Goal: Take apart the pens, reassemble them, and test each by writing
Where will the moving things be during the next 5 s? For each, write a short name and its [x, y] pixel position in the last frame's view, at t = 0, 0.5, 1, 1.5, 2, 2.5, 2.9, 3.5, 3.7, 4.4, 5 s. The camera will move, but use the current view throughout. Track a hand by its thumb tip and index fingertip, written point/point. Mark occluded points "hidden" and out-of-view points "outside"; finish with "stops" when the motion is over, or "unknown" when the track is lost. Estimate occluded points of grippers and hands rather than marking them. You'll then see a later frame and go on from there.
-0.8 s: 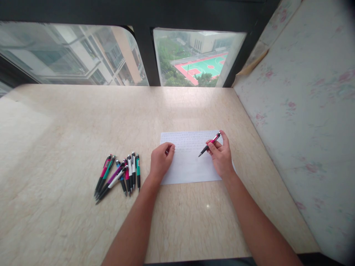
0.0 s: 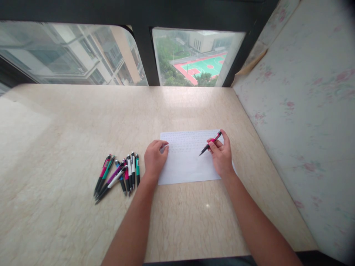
pink and black pen: [211, 143] [211, 144] [217, 149] [209, 153] [208, 151] [208, 151] [208, 151] [217, 150] [219, 146] [210, 145] [203, 149]
left hand: [167, 147]/[168, 145] [167, 147]/[169, 146] [167, 148]/[170, 146] [167, 148]/[169, 146] [167, 147]/[169, 146] [167, 147]/[169, 146] [167, 148]/[169, 146] [167, 148]/[169, 147] [167, 148]/[169, 146] [167, 147]/[169, 145] [183, 152]/[185, 152]
right hand: [211, 143]/[221, 131] [211, 143]/[222, 131] [212, 142]/[210, 146] [196, 145]/[197, 150] [195, 145]/[198, 153] [196, 145]/[200, 154] [197, 145]/[200, 154] [202, 142]/[204, 150] [209, 142]/[205, 142] [207, 147]/[222, 131] [202, 150]/[211, 134]

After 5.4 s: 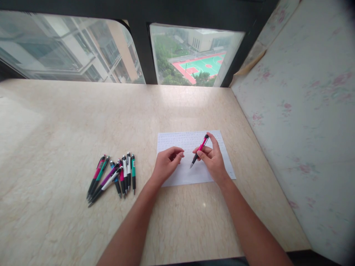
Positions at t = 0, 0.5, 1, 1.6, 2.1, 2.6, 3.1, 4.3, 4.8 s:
pink and black pen: [200, 150] [205, 144] [265, 160] [264, 155] [265, 154] [264, 152] [262, 151] [267, 157] [267, 157]
green and black pen: [133, 173] [133, 173] [133, 173] [133, 173] [133, 173] [133, 173] [133, 173] [133, 170] [158, 155]
left hand: [182, 155]/[184, 154] [170, 148]/[171, 146] [171, 148]/[172, 146] [171, 148]/[172, 146] [171, 148]/[172, 146] [171, 149]/[173, 147] [171, 149]/[173, 148] [138, 170]/[136, 168] [160, 155]/[159, 149]
right hand: [199, 152]/[208, 134] [204, 146]/[203, 146] [267, 161]/[266, 161] [267, 159]/[267, 160] [267, 158]/[267, 157] [267, 157]/[266, 156] [264, 156]/[262, 153] [204, 148]/[200, 145] [201, 147]/[197, 146]

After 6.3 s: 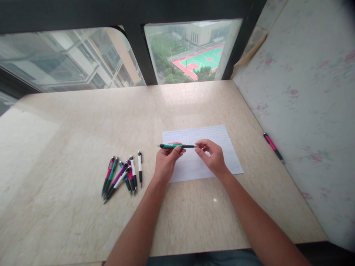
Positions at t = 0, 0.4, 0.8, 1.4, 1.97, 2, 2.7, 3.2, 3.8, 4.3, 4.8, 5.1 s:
green and black pen: [177, 146] [177, 146] [176, 145] [171, 144] [164, 142] [163, 142] [176, 146] [164, 143] [167, 144] [168, 145] [169, 144] [173, 146]
small silver pen tip: hidden [196, 147] [197, 145] [198, 148] [193, 146] [193, 146] [186, 143] stops
black rubber pen grip: hidden hidden hidden hidden hidden hidden [187, 148] [196, 140] [196, 144] [193, 140] [189, 142] [189, 142]
black lower pen barrel: hidden hidden hidden hidden hidden hidden hidden [175, 140] [179, 142] [180, 144] [181, 145] [185, 147]
left hand: [181, 147]/[180, 145] [182, 147]/[180, 145] [181, 147]/[180, 144] [175, 144]/[174, 142] [168, 142]/[168, 140] [168, 142]/[168, 140] [183, 148]/[182, 145] [169, 142]/[168, 141] [172, 144]/[171, 141] [174, 144]/[173, 143] [175, 144]/[174, 143] [180, 147]/[180, 145]
right hand: [197, 148]/[196, 147] [197, 149]/[196, 148] [198, 146]/[197, 147] [201, 149]/[199, 150] [191, 145]/[186, 140] [191, 144]/[185, 139] [193, 146]/[193, 156] [200, 143]/[198, 140] [197, 145]/[195, 143] [197, 146]/[191, 143] [198, 145]/[195, 139] [193, 148]/[190, 154]

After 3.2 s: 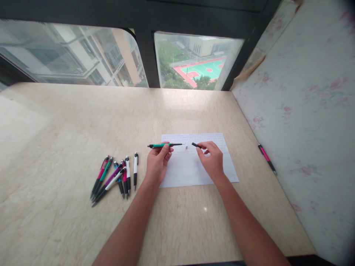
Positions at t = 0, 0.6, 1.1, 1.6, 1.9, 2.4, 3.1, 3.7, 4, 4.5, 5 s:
green and black pen: [164, 146] [167, 147] [168, 148] [169, 148] [173, 150] stops
black rubber pen grip: [196, 146] [196, 149] [193, 145] [189, 148] stops
black lower pen barrel: [175, 144] [178, 146] [179, 148] [180, 149] [185, 152] [187, 154] [188, 152] stops
left hand: [169, 145]/[168, 144] [171, 147]/[171, 145] [174, 148]/[173, 146] [174, 148]/[173, 147] [180, 151]/[179, 149] stops
right hand: [200, 148]/[197, 146] [195, 151]/[193, 148] [195, 151]/[190, 148] [197, 150]/[194, 144] [192, 153]/[189, 159] [190, 156]/[189, 158] [193, 152]/[194, 162] [192, 154]/[191, 157] [192, 153]/[191, 152] [194, 151]/[193, 147] [194, 152]/[193, 148]

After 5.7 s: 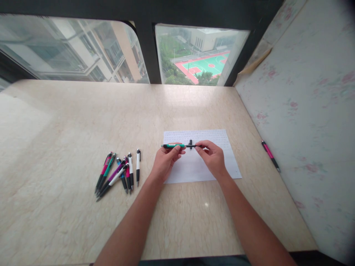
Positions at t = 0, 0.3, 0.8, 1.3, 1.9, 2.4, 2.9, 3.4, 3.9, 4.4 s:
green and black pen: [174, 146] [173, 145] [170, 144] [167, 144] [169, 144] [177, 148] [169, 145] [174, 146] stops
black lower pen barrel: [192, 146] [194, 145] [202, 142] [203, 141] [193, 145] stops
thin ink refill: hidden hidden [188, 142] [187, 137] [190, 141] [193, 146] [186, 140] [193, 143] [200, 145] [202, 151]
left hand: [181, 147]/[182, 146] [179, 146]/[179, 144] [173, 143]/[175, 143] [169, 143]/[171, 141] [173, 144]/[174, 142] [183, 148]/[183, 145] [175, 144]/[176, 143] [180, 146]/[180, 144] stops
right hand: [197, 148]/[196, 147] [201, 147]/[200, 145] [209, 143]/[208, 142] [207, 143]/[206, 142] [213, 140]/[205, 139] [199, 148]/[198, 147] [204, 144]/[203, 144] [206, 142]/[202, 140] [210, 151]/[206, 150] [211, 155]/[209, 155]

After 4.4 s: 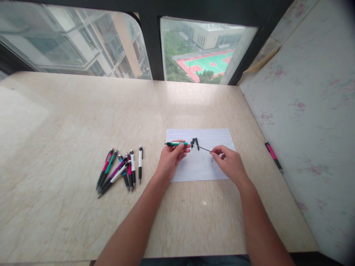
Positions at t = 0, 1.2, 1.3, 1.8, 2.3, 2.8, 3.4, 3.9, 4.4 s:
green and black pen: [177, 144] [172, 143] [170, 142] [170, 142] [173, 144] [174, 144] [180, 145] [184, 147] [180, 145]
thin ink refill: [205, 149] [194, 149] [193, 150] [192, 152] [198, 138] [204, 143] stops
left hand: [184, 144]/[184, 143] [179, 142]/[179, 141] [177, 141]/[177, 140] [177, 141]/[177, 141] [180, 143]/[179, 142] [181, 143]/[180, 142] [187, 145]/[187, 147] [192, 151]/[189, 149] [187, 147]/[186, 147]
right hand: [214, 154]/[212, 154] [202, 152]/[200, 152] [202, 152]/[200, 153] [202, 153]/[199, 155] [204, 143]/[204, 144] [208, 149]/[207, 149] [202, 144]/[196, 146] [197, 149]/[192, 149] [208, 143]/[206, 142]

